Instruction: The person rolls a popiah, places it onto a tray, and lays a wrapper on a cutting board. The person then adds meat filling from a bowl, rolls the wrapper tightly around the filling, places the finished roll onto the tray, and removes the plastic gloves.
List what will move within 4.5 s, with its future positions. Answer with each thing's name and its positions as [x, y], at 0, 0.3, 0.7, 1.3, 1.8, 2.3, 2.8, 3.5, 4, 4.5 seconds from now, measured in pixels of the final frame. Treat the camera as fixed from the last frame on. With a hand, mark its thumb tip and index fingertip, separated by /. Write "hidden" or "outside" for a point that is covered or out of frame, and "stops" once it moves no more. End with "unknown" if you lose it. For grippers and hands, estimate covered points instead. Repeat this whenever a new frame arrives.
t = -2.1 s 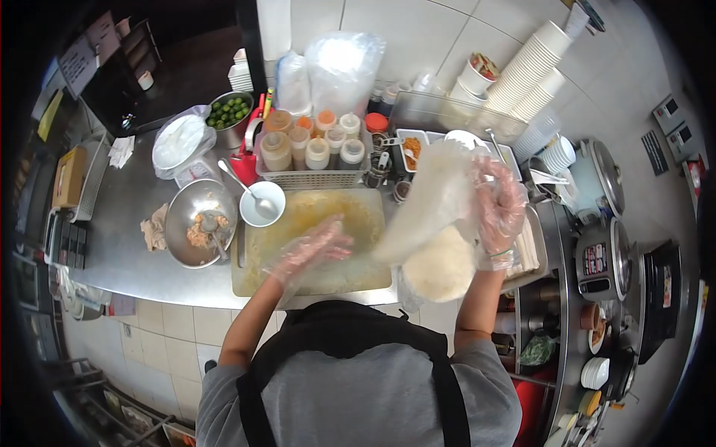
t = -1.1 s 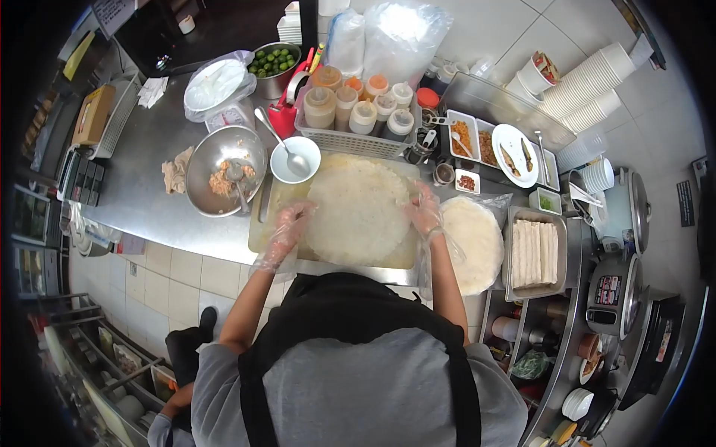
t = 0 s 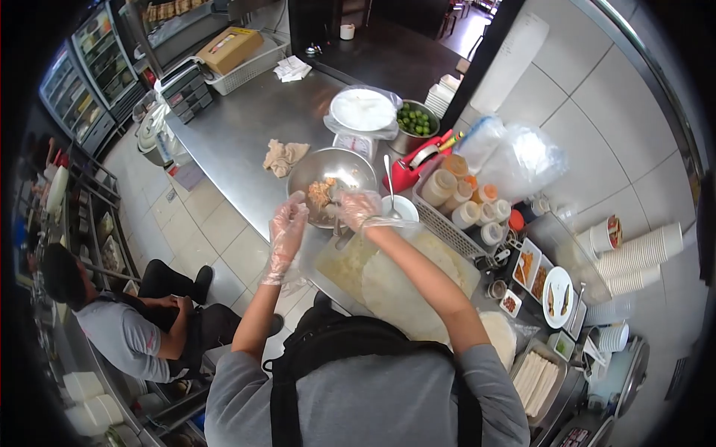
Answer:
metal serving spoon for filling: [337, 203] [341, 190] [336, 201] [335, 201] [342, 159] [341, 196] [341, 201] [343, 197] [323, 213] [328, 214]
portion of pink meat filling: [321, 193] [321, 193] [321, 194] [320, 191] [304, 181] [368, 83] [367, 93] [365, 106] stops
left hand: [303, 212]/[300, 198] [300, 209]/[286, 197] [304, 210]/[298, 195] [294, 206]/[277, 189] [283, 171]/[308, 168] [372, 87]/[364, 76] [377, 104]/[368, 88] [311, 166]/[310, 153] [302, 186]/[300, 174] [301, 185]/[302, 176]
right hand: [333, 213]/[340, 203] [350, 196]/[356, 187] [340, 194]/[344, 195] [350, 209]/[346, 204] [363, 186]/[359, 179] [354, 217]/[355, 213] [356, 219]/[358, 216] [366, 205]/[366, 205] [340, 217]/[339, 215] [351, 211]/[352, 212]

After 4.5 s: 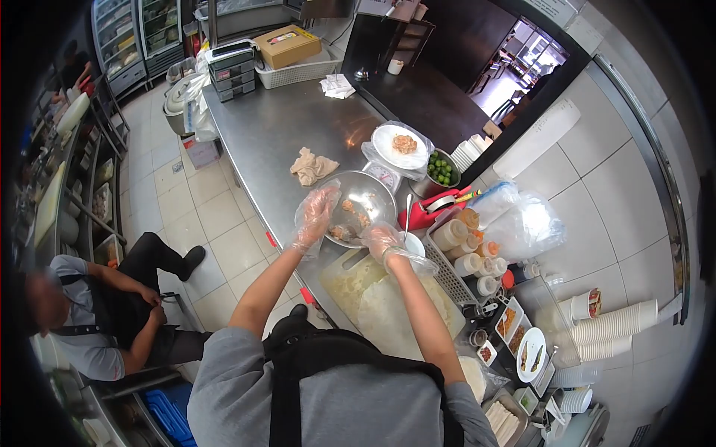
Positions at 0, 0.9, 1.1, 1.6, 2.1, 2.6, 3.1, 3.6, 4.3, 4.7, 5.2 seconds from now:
metal serving spoon for filling: [347, 234] [366, 211] [372, 203] [374, 211] [362, 221] [353, 237] [364, 222] stops
portion of pink meat filling: [404, 144] [404, 144] [404, 144] [404, 144] [404, 144] [404, 144] [397, 146] [417, 142] [452, 271] [423, 323] [389, 320]
left hand: [329, 199]/[333, 191] [339, 189]/[351, 189] [346, 188]/[357, 186] [394, 119]/[395, 125] [406, 105]/[406, 105] [346, 149]/[359, 151] [367, 164]/[372, 151] [382, 161]/[379, 156] [397, 192]/[387, 124] [385, 281]/[396, 274] [381, 321]/[388, 312]
right hand: [370, 236]/[370, 238] [385, 234]/[386, 223] [402, 237]/[403, 228] [393, 244]/[394, 237] [373, 242]/[373, 239] [383, 233]/[383, 233] [389, 153]/[390, 131] [410, 134]/[409, 133] [447, 269]/[455, 249] [413, 327]/[433, 313] [390, 326]/[396, 318]

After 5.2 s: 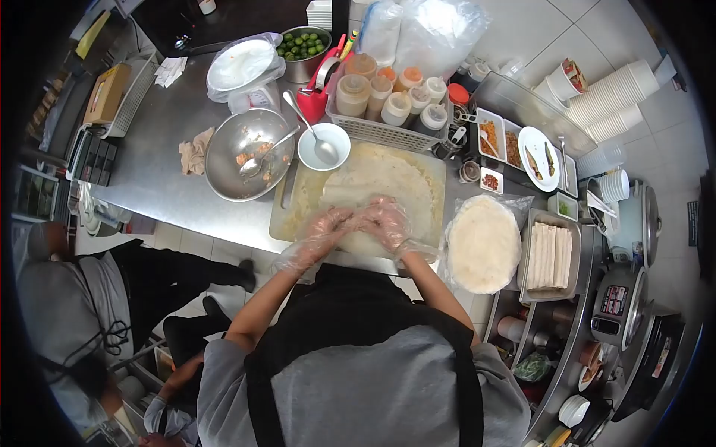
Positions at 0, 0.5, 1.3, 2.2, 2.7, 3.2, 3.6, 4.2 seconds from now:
left hand: [351, 229]/[352, 214] [349, 233]/[352, 213] [349, 233]/[358, 209] [360, 239]/[364, 214] [356, 228]/[344, 189] [351, 232]/[355, 214] stops
right hand: [364, 227]/[363, 216] [361, 235]/[358, 215] [371, 228]/[374, 221] [380, 226]/[378, 216] [356, 236]/[349, 219] [373, 231]/[369, 214] [386, 231]/[381, 213] [372, 234]/[368, 216]

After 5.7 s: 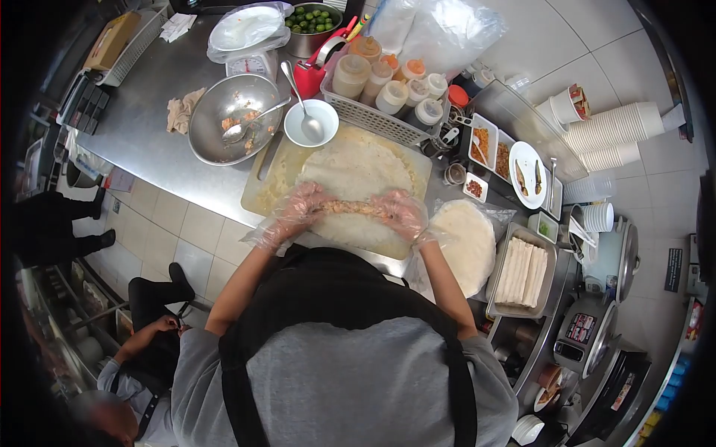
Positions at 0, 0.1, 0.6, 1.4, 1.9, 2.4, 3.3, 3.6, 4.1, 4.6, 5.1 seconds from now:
left hand: [322, 216]/[333, 200] [321, 216]/[335, 199] [330, 216]/[338, 199] [319, 217]/[331, 200] [320, 215]/[327, 199] [324, 218]/[329, 199] [312, 215]/[324, 196] [311, 213]/[321, 197] [337, 229]/[344, 207] [359, 238]/[361, 232] [356, 232]/[357, 219]
right hand: [379, 222]/[374, 203] [379, 211]/[381, 190] [365, 221]/[363, 203] [356, 222]/[354, 197] [375, 220]/[372, 203] [381, 220]/[386, 208] [353, 216]/[356, 201] [328, 217]/[334, 201] [373, 222]/[370, 203] [384, 223]/[382, 203] [373, 238]/[371, 217]

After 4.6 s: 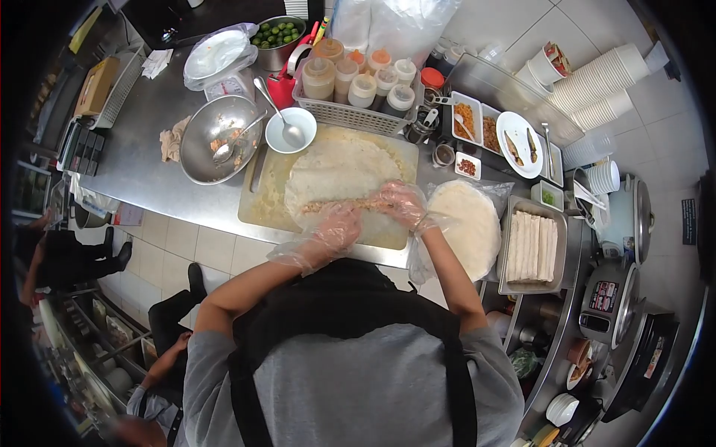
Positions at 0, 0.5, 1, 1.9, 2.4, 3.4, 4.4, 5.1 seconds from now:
left hand: [353, 233]/[354, 227] [348, 227]/[348, 215] [320, 208]/[318, 199] [349, 161]/[350, 156] [352, 163]/[351, 156] [349, 167]/[350, 152] [323, 203]/[327, 195] [319, 208]/[320, 195]
right hand: [378, 215]/[372, 195] [367, 231]/[361, 210] [378, 209]/[375, 201] [346, 205]/[347, 187] [328, 205]/[329, 189] [365, 205]/[363, 192] [364, 208]/[363, 192] [340, 210]/[339, 194]

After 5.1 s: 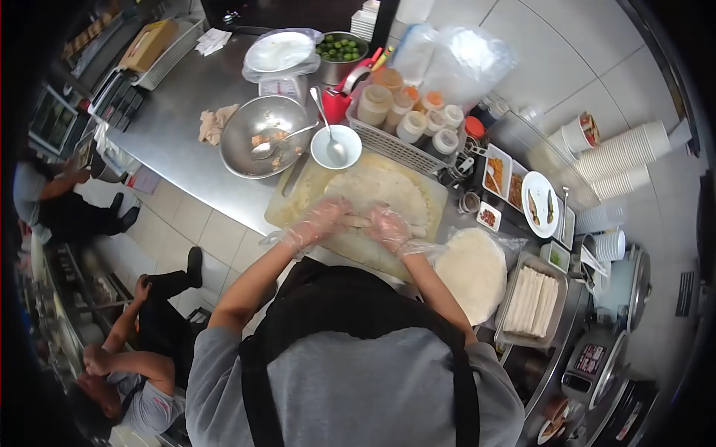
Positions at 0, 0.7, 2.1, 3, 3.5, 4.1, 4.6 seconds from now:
left hand: [347, 228]/[351, 215] [348, 230]/[350, 215] [344, 229]/[345, 214] [372, 227]/[377, 214] [402, 230]/[406, 215] [407, 230]/[411, 216] [406, 230]/[413, 214]
right hand: [366, 234]/[368, 218] [387, 236]/[389, 220] [405, 239]/[406, 228] [343, 165]/[338, 150] [415, 211]/[414, 189] [427, 222]/[426, 210] [414, 237]/[421, 219]

